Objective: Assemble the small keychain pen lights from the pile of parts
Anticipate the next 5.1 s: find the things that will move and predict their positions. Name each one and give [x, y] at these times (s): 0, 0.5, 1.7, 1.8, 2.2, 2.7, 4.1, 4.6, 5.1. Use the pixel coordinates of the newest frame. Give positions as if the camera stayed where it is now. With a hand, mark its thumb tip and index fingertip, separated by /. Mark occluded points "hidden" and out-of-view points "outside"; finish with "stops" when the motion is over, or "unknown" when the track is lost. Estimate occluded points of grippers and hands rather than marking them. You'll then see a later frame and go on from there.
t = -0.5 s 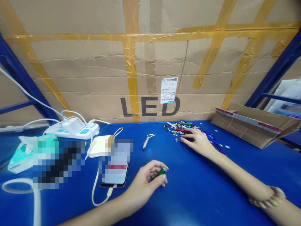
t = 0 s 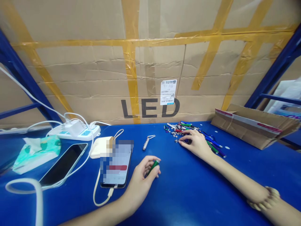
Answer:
silver button battery: [176, 141] [176, 141] [161, 165] hidden hidden hidden hidden hidden hidden
silver button battery: hidden hidden hidden hidden hidden hidden [175, 142] [174, 143] [161, 164]
left hand: [161, 165]/[161, 162] [161, 163]/[164, 164] [163, 166]/[167, 168] stops
right hand: [180, 140]/[179, 141] [179, 140]/[179, 141] [167, 161]/[163, 157] [170, 152]/[167, 145] [177, 142]/[176, 137] [176, 143]/[176, 139] [177, 143]/[177, 142] [176, 143]/[178, 143] [164, 164]/[163, 163]

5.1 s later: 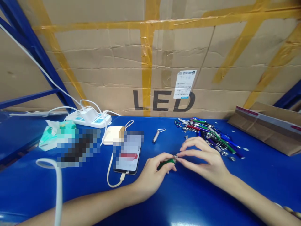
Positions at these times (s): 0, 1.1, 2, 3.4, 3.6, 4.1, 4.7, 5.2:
green pen light body: [167, 162] [166, 156] [165, 158] [173, 168] [171, 166] [173, 168] [180, 174] [169, 163]
silver end cap: hidden hidden [188, 142] [182, 168] [180, 164] [183, 167] [185, 174] [183, 159]
left hand: [174, 163]/[180, 162] [173, 155]/[174, 156] [173, 158]/[175, 158] [177, 168]/[183, 170] [175, 165]/[182, 168] [177, 169]/[184, 168] [177, 171]/[192, 168] [174, 163]/[178, 161]
right hand: [179, 157]/[177, 156] [194, 140]/[194, 136] [187, 142]/[187, 140] [183, 170]/[181, 162] [180, 170]/[179, 163] [185, 172]/[182, 171] [183, 165]/[188, 189] [182, 155]/[183, 170]

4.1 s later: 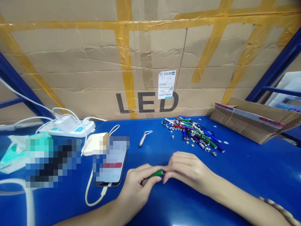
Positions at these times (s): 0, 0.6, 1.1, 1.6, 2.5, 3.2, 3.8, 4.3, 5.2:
green pen light body: [156, 174] [161, 181] [152, 169] [148, 168] [163, 181] [157, 174] [160, 177] [163, 186] [156, 174]
silver end cap: [164, 172] [166, 180] [165, 163] [164, 175] [167, 180] [162, 172] [165, 175] hidden hidden
left hand: [160, 174]/[167, 171] [159, 177]/[172, 172] [157, 168]/[162, 165] [156, 166]/[158, 163] [159, 181]/[172, 170] [157, 173]/[166, 179] [158, 176]/[167, 179] [150, 185]/[170, 171] [157, 174]/[165, 173]
right hand: [166, 178]/[164, 176] [162, 171]/[170, 195] [163, 160]/[166, 174] [165, 177]/[164, 177] [167, 178]/[169, 188] [159, 178]/[163, 188] [165, 177]/[170, 179] [159, 185]/[171, 201] [159, 170]/[165, 182]

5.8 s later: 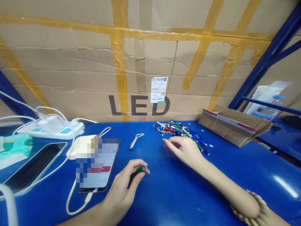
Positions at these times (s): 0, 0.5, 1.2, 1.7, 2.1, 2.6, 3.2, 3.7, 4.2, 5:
green pen light body: [139, 171] [140, 176] [141, 176] [141, 171] [141, 173] [146, 172] [143, 176] [145, 178] [148, 166] [150, 180]
silver end cap: hidden hidden [179, 136] [154, 156] [147, 171] [151, 173] [153, 173] [152, 177] [155, 167] [155, 179]
left hand: [141, 171]/[147, 167] [143, 176]/[148, 171] [144, 176]/[150, 171] [145, 171]/[153, 164] [147, 172]/[155, 168] [148, 176]/[154, 169] [148, 177]/[150, 174] [147, 177]/[149, 179] [148, 168]/[153, 166] [147, 181]/[149, 188]
right hand: [165, 141]/[168, 150] [181, 134]/[183, 133] [180, 136]/[180, 135] [155, 157]/[153, 153] [149, 171]/[145, 170] [152, 177]/[147, 168] [154, 178]/[149, 169] [151, 177]/[150, 174] [154, 170]/[153, 167] [154, 181]/[156, 188]

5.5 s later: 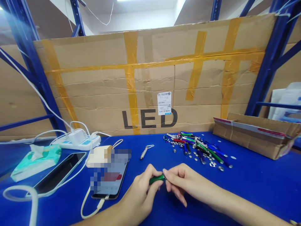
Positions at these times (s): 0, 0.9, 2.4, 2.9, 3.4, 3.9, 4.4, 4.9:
green pen light body: [157, 179] [152, 172] hidden [147, 173] [145, 176] [145, 180] [148, 180] [156, 180]
green carabiner clip: hidden hidden [159, 182] [161, 183] [158, 179] [159, 183] [160, 181] [161, 172]
silver end cap: [164, 176] [158, 166] hidden [148, 166] [147, 169] [148, 174] [151, 176] [160, 175]
left hand: [160, 179]/[160, 183] [157, 170]/[161, 167] unknown
right hand: [161, 170]/[170, 192] [170, 160]/[172, 164] [160, 179]/[161, 180] [159, 175]/[159, 179] [162, 182]/[158, 186] [159, 189]/[165, 201] [160, 180]/[166, 196] [166, 175]/[161, 178]

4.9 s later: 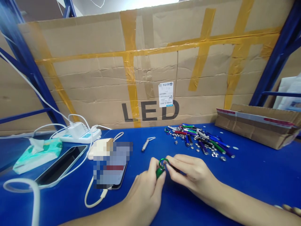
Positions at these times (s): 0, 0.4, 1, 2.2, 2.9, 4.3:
green pen light body: [159, 171] [152, 161] [153, 140] [144, 141] stops
green carabiner clip: [165, 163] [158, 164] hidden [152, 139] stops
green pen light body: hidden hidden hidden [168, 157] [155, 157] [149, 159]
silver end cap: [162, 166] [157, 158] hidden hidden hidden hidden
left hand: [163, 171]/[165, 175] [153, 161]/[152, 153] [155, 141]/[153, 135] [166, 180]/[164, 159] [162, 157]/[161, 166] [158, 155]/[160, 161]
right hand: [170, 166]/[164, 168] [166, 165]/[163, 167] [189, 134]/[186, 127] [167, 159]/[164, 155] [195, 146]/[193, 144] [191, 154]/[186, 152]

